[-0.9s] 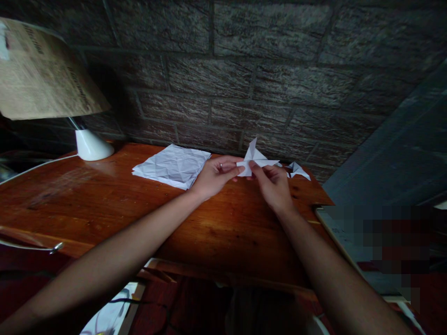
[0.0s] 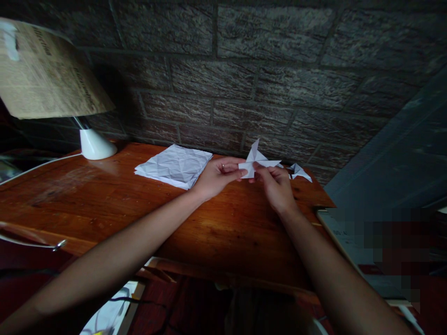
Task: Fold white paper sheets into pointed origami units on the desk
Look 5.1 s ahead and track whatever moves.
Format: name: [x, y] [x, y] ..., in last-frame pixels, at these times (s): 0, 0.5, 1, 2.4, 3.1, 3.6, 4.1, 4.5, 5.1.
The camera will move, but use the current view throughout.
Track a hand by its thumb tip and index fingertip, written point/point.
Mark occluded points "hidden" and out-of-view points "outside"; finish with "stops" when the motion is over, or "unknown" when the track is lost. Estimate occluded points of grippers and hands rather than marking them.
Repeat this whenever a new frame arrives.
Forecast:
white folded origami star: [256, 161] [251, 159] [250, 159] [258, 160] [257, 159] [251, 156] [243, 164] [236, 159] [235, 159]
left hand: [250, 174]/[249, 163] [247, 171]/[245, 161] [245, 170]/[244, 160] [249, 172]/[249, 161] [250, 179]/[248, 163] [245, 172]/[245, 164] [243, 167]/[243, 166] [242, 163]/[237, 164] [237, 162]/[235, 164]
right hand: [252, 162]/[252, 178] [248, 167]/[247, 175] [247, 166]/[246, 174] [253, 160]/[256, 174] [253, 162]/[259, 176] [249, 165]/[249, 174] [244, 173]/[249, 181] [236, 184]/[239, 169] [240, 178]/[239, 166]

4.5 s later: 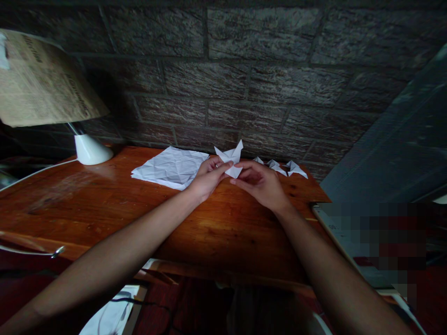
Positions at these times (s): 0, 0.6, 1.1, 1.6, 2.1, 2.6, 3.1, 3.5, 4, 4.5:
left hand: [237, 162]/[233, 164] [232, 161]/[231, 164] [239, 166]/[236, 161] [241, 169]/[236, 165] [242, 167]/[236, 164] [238, 165]/[232, 162] [238, 165]/[233, 163] [241, 171]/[240, 166] [242, 173]/[238, 168] [236, 166]/[232, 161]
right hand: [232, 184]/[234, 168] [235, 178]/[234, 166] [244, 163]/[245, 164] [246, 161]/[247, 163] [245, 163]/[247, 157] [242, 164]/[242, 163] [237, 169]/[238, 166] [243, 166]/[245, 162] [240, 167]/[244, 164] [236, 170]/[244, 165]

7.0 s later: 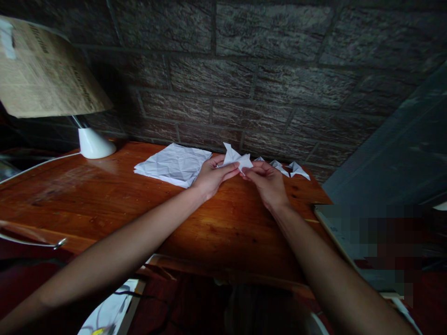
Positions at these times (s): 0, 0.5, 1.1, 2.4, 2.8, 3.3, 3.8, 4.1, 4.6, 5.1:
white folded origami star: [235, 159] [238, 164] [241, 168] stops
left hand: [241, 163]/[236, 158] [241, 163]/[236, 163] [244, 160]/[242, 162] [244, 165]/[242, 163] [246, 170]/[243, 164] [246, 169]/[244, 163] [245, 166]/[240, 163] stops
right hand: [242, 168]/[245, 166] [247, 163]/[251, 157] [248, 163]/[252, 156] [248, 163]/[250, 160] [247, 164]/[249, 162] [247, 164]/[249, 164] [248, 165]/[247, 160] [248, 163]/[245, 160] [248, 164]/[246, 164] [249, 163]/[246, 165]

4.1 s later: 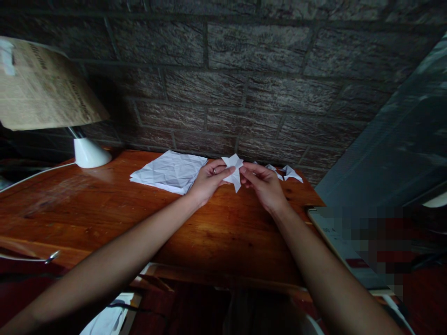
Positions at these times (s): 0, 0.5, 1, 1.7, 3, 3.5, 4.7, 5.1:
left hand: [236, 169]/[233, 167] [238, 172]/[235, 168] [241, 172]/[234, 170] [236, 165]/[232, 171] [235, 167]/[236, 170] [232, 160]/[229, 169] [233, 177]/[237, 168] [239, 172]/[237, 162]
right hand: [241, 169]/[239, 166] [241, 169]/[239, 169] [242, 168]/[239, 171] [240, 169]/[238, 172] [242, 166]/[240, 174] [241, 168]/[240, 176] [231, 177]/[234, 165] [239, 173]/[236, 169]

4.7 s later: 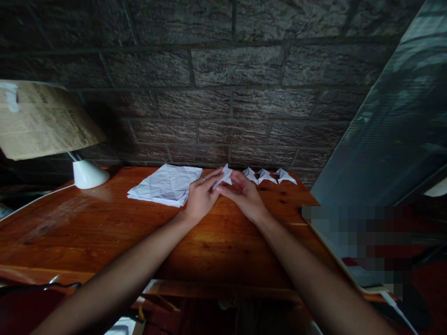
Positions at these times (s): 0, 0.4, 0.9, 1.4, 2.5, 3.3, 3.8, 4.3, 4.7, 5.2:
white folded origami star: [224, 177] [227, 187] [226, 183] [229, 183] [227, 183] stops
right hand: [220, 186]/[223, 174] [228, 182]/[227, 177] [230, 180]/[232, 176] [231, 178]/[234, 176] [232, 175]/[232, 175] [231, 176]/[233, 175] [234, 175]/[233, 174] [233, 175]/[232, 174] [231, 178]/[232, 175] [230, 177]/[230, 178]

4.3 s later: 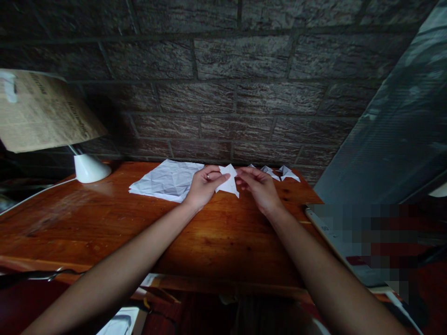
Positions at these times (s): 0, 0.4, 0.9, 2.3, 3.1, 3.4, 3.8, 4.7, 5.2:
right hand: [236, 171]/[236, 170] [235, 174]/[235, 171] [233, 173]/[233, 174] [234, 174]/[237, 175] [232, 175]/[234, 173] [234, 175]/[236, 173] [237, 173]/[237, 172] [238, 173]/[241, 178] [239, 173]/[241, 180]

